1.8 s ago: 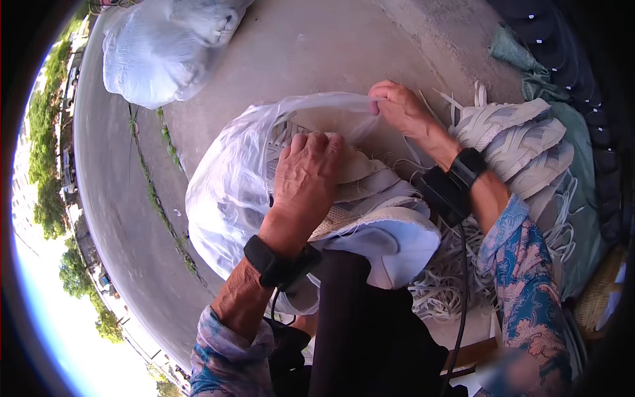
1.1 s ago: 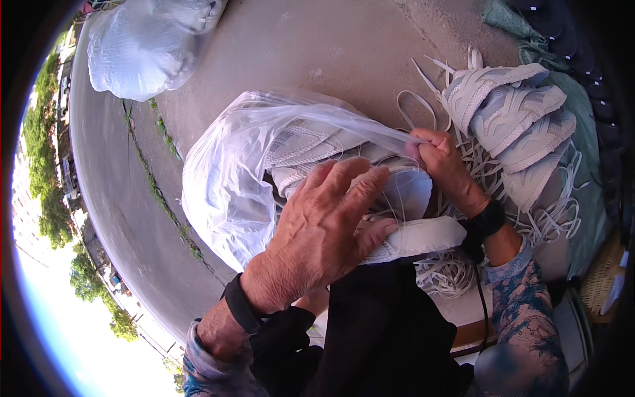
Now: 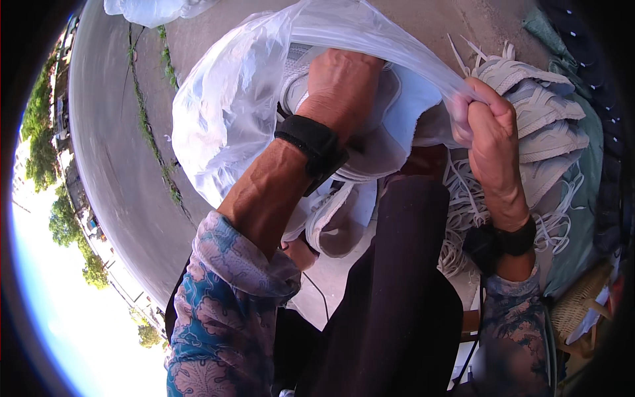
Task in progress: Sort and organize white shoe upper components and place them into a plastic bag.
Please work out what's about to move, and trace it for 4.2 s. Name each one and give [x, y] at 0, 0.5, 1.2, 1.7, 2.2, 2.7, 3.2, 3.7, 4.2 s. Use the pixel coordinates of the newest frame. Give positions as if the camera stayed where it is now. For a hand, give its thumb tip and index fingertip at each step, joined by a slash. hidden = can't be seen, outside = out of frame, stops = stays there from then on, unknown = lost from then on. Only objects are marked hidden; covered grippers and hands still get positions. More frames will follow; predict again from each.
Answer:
translucent white plastic bag: [243, 104] [235, 128] [241, 141] [223, 159] [219, 133] [219, 133] [219, 133] [219, 133] [221, 138]
stack of white shoe uppers: [372, 124] [358, 120] [360, 120] [383, 126] [437, 101] [450, 102] [404, 114] [411, 118] [388, 104]
left hand: [362, 76]/[364, 68] [360, 185]/[351, 152] [331, 204]/[339, 185] [327, 196]/[340, 177] [346, 104]/[344, 100] [384, 91]/[379, 88] [322, 126]/[308, 125] [342, 168]/[312, 123] [333, 134]/[317, 107]
right hand: [465, 109]/[456, 119] [442, 106]/[430, 107] [345, 175]/[343, 142] [435, 193]/[413, 132] [499, 173]/[486, 79] [499, 171]/[497, 90] [421, 176]/[428, 134] [427, 192]/[426, 170] [397, 149]/[405, 124]

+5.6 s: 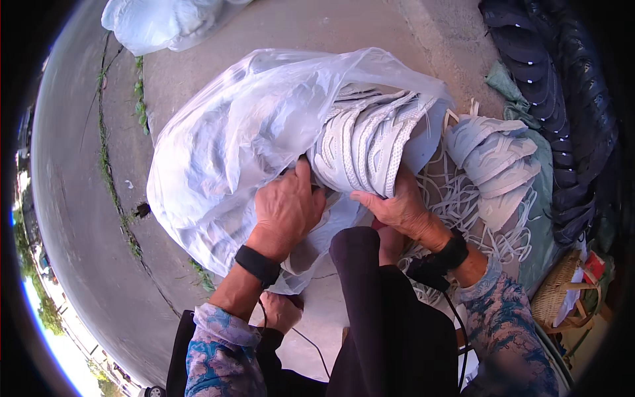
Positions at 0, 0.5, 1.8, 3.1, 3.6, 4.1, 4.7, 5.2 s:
translucent white plastic bag: [238, 154] [228, 149] [218, 153] [218, 153] [199, 117] [252, 158] stops
stack of white shoe uppers: [372, 144] [367, 144] [401, 123] stops
stack of white shoe uppers: [493, 164] [493, 164] [492, 149] [450, 171] [446, 160] [438, 156] [439, 163] [465, 199]
left hand: [319, 186]/[301, 172] [318, 201]/[315, 197] [475, 137]/[457, 114] [377, 179]/[358, 151] [245, 143]/[229, 124] [297, 149]/[282, 141] [395, 198]/[377, 170] [411, 239]/[401, 219]
right hand: [354, 199]/[359, 162] [326, 194]/[327, 163] [492, 182]/[488, 165] [408, 240]/[409, 223] [410, 217]/[410, 186] [408, 209]/[404, 181] [449, 196]/[424, 156] [460, 284]/[438, 220]

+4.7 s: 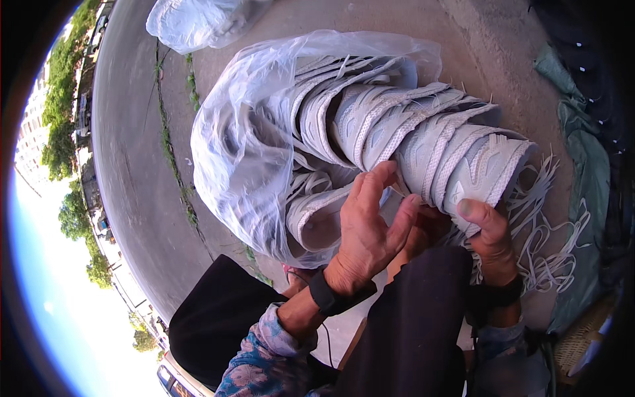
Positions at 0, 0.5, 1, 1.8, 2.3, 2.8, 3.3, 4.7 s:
translucent white plastic bag: [248, 149] [248, 149] [228, 144] [229, 130] [217, 126] [222, 111] [250, 104] [185, 158]
stack of white shoe uppers: [466, 164] [482, 213] [349, 197] [329, 188] [313, 166] [288, 160] [284, 178] [253, 183]
left hand: [410, 198]/[393, 165] [401, 247]/[395, 223] [276, 208]/[283, 198] [228, 192]/[236, 191] [237, 208]/[231, 205] [288, 200]/[255, 173] [383, 228]/[406, 198] [217, 206]/[221, 202]
right hand: [470, 206]/[455, 153] [451, 314]/[451, 232] [310, 275]/[288, 263] [282, 249]/[277, 218] [258, 215]/[250, 202] [356, 182]/[337, 179] [424, 70]/[421, 63] [329, 235]/[346, 257]

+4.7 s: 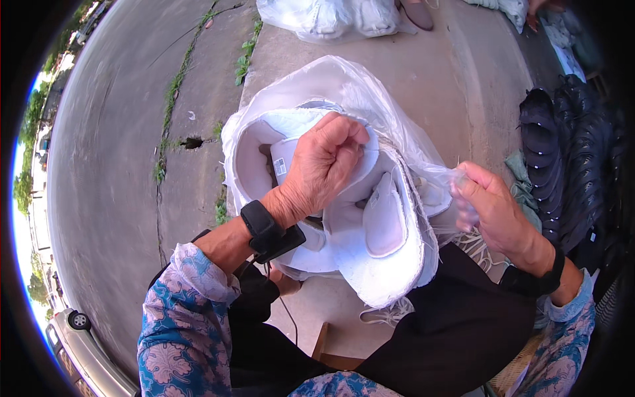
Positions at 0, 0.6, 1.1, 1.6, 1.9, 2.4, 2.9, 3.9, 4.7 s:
translucent white plastic bag: [347, 99] [324, 101] [342, 103] [418, 191] [436, 217] [388, 230] [349, 235] [358, 174] [358, 174]
stack of white shoe uppers: [387, 233] [387, 233] [387, 233] [387, 233] [387, 233] [387, 233] [387, 233] [387, 233] [397, 337]
stack of white shoe uppers: [293, 159] [323, 143] [323, 143] [323, 143] [323, 143] [323, 143] [335, 177] [365, 190] [345, 201]
left hand: [347, 147]/[364, 145] [247, 184]/[250, 161] [228, 152]/[235, 170] [215, 225]/[227, 230] [172, 275]/[190, 250] [263, 225]/[267, 223] [279, 227]/[276, 230] [306, 228]/[289, 214] [333, 280]/[350, 271]
right hand: [458, 178]/[457, 193] [457, 173]/[456, 183] [471, 157]/[470, 168] [548, 287]/[539, 298] [515, 321]/[508, 328] [449, 315]/[447, 320] [385, 265]/[388, 244] [412, 244]/[402, 223] [394, 347]/[391, 311]

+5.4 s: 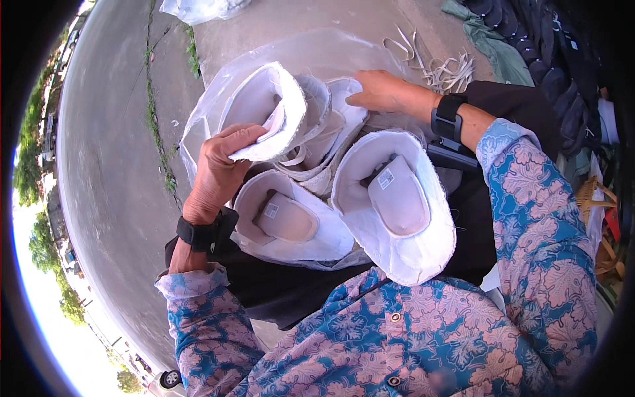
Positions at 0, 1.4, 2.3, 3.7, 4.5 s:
translucent white plastic bag: [298, 65] [298, 65] [298, 65] [303, 77] [228, 129]
stack of white shoe uppers: [273, 114] [304, 116] [282, 113] [306, 129] [280, 110]
left hand: [260, 156]/[269, 134] [288, 149]/[295, 123] [266, 150]/[274, 125] [311, 177]/[327, 138] [320, 147]/[320, 104]
right hand: [359, 99]/[365, 95] [355, 153]/[346, 136] [327, 89]/[309, 100] [407, 103]/[407, 77] [309, 117]/[312, 100]

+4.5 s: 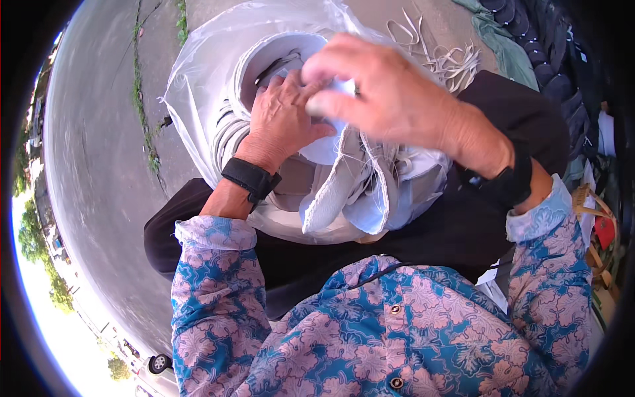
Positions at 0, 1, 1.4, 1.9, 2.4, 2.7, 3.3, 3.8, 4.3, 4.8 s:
translucent white plastic bag: [223, 84] [223, 84] [223, 84] [223, 84] [223, 84] [223, 84] [309, 31] [208, 45] [263, 8] outside
stack of white shoe uppers: [357, 189] [380, 173] [364, 183] stops
stack of white shoe uppers: [283, 89] [284, 83] [291, 86] [320, 64] [317, 71] [296, 83] [284, 85] [321, 80] [307, 100] [305, 109]
left hand: [321, 128]/[325, 84] [306, 105]/[291, 61] [317, 108]/[302, 74] [248, 70]/[243, 69] [245, 75]/[244, 77] [236, 94]/[239, 89] [224, 84]/[231, 82] [244, 74]/[242, 72] [202, 84]/[210, 77] [243, 88]/[253, 87]
right hand: [319, 103]/[321, 84] [393, 138]/[384, 133] [337, 107]/[336, 86] [370, 65]/[360, 62] [349, 78]/[342, 68] [320, 88]/[310, 75] [305, 90]/[303, 78] [351, 77]/[340, 60] [342, 94]/[327, 62] [325, 107]/[316, 67]

